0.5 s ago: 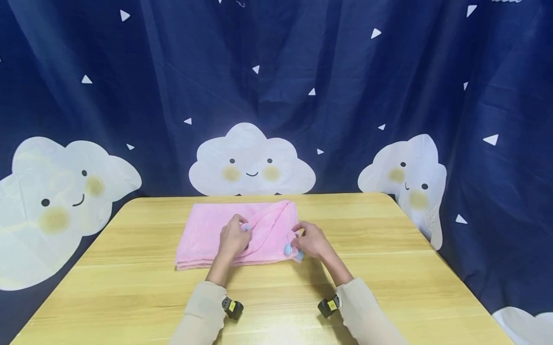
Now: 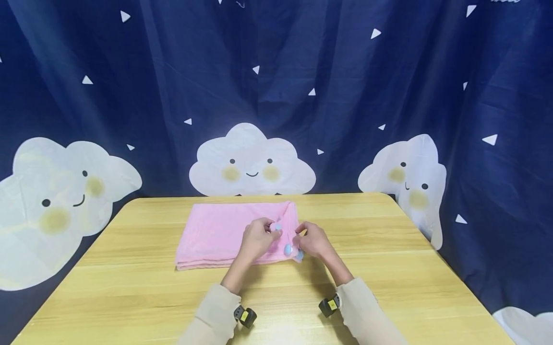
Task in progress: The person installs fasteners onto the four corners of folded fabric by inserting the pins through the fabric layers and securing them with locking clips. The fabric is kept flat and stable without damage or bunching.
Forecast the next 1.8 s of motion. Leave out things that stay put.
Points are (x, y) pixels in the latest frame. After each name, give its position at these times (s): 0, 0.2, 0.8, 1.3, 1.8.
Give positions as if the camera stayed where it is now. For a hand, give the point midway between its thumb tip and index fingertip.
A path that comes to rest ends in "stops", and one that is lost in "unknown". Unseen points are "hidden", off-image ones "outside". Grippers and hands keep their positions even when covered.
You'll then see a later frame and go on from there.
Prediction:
light blue fastener clip: (276, 227) (283, 232) (291, 237) (292, 244) (296, 248)
left hand: (276, 230) (283, 235) (288, 236) (285, 238) (289, 252)

